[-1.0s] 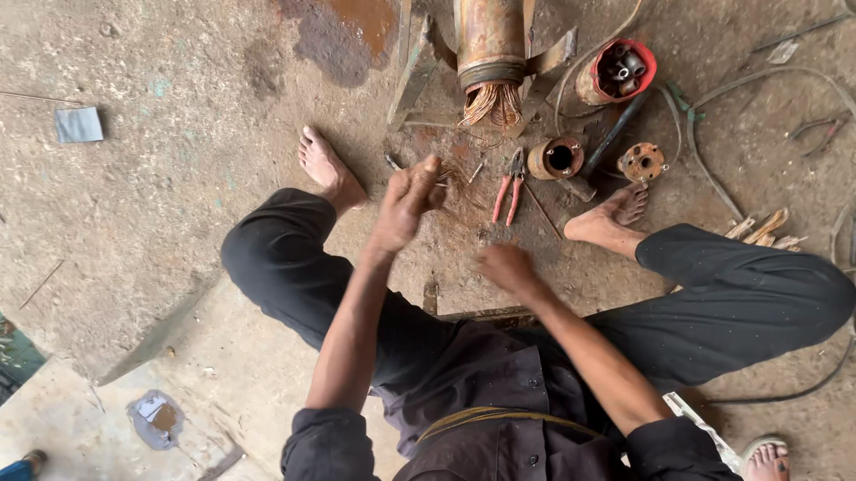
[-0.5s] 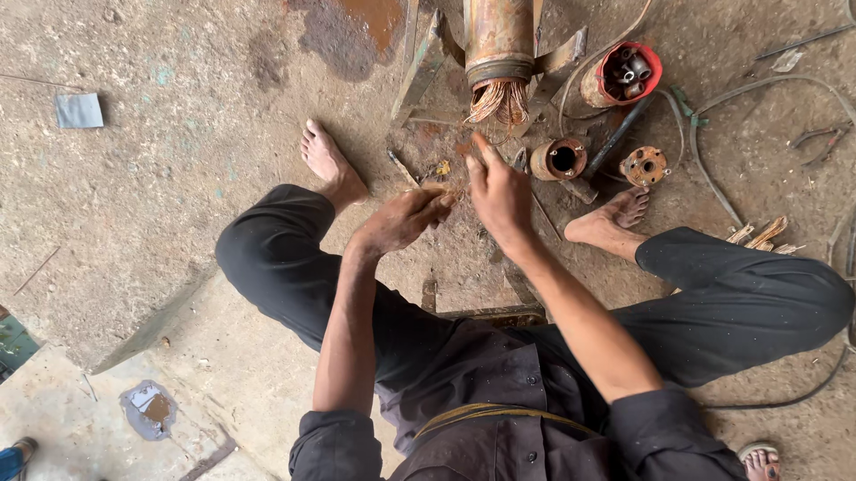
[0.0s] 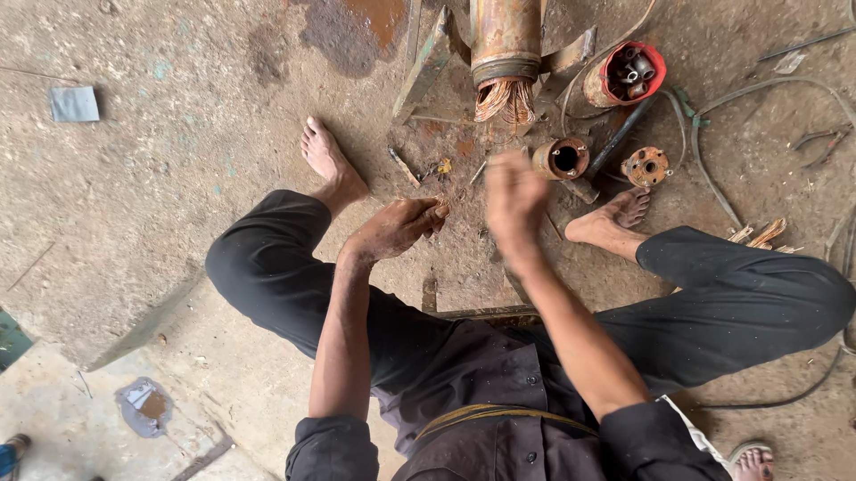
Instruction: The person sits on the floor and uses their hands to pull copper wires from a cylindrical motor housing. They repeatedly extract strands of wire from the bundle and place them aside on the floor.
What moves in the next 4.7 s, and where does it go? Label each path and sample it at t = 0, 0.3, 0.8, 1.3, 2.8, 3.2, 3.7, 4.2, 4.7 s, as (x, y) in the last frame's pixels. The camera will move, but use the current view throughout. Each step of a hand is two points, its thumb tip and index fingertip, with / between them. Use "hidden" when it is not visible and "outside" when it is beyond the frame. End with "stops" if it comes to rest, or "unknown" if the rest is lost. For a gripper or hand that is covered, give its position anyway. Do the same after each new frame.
small folded bunch of copper wire: (439, 210) (441, 207) (441, 209) (429, 193) (474, 197) (460, 205) (451, 201) (429, 188) (417, 180)
long copper wire strand: hidden (533, 133) (505, 147) (564, 335) hidden hidden hidden hidden hidden
left hand: (446, 210)/(435, 228) (447, 205)/(438, 227) (447, 206)/(438, 225) (431, 189)/(432, 211) (462, 178)/(477, 207) (467, 195)/(449, 226) (437, 180)/(443, 212) (424, 169)/(421, 207) (410, 159)/(415, 192)
right hand: (498, 164)/(489, 176) (570, 175)/(560, 211) (533, 165)/(525, 196) (684, 431)/(680, 464) (535, 203)/(535, 216) (587, 173)/(587, 168) (478, 155)/(481, 146) (475, 146)/(482, 151) (486, 295)/(490, 292)

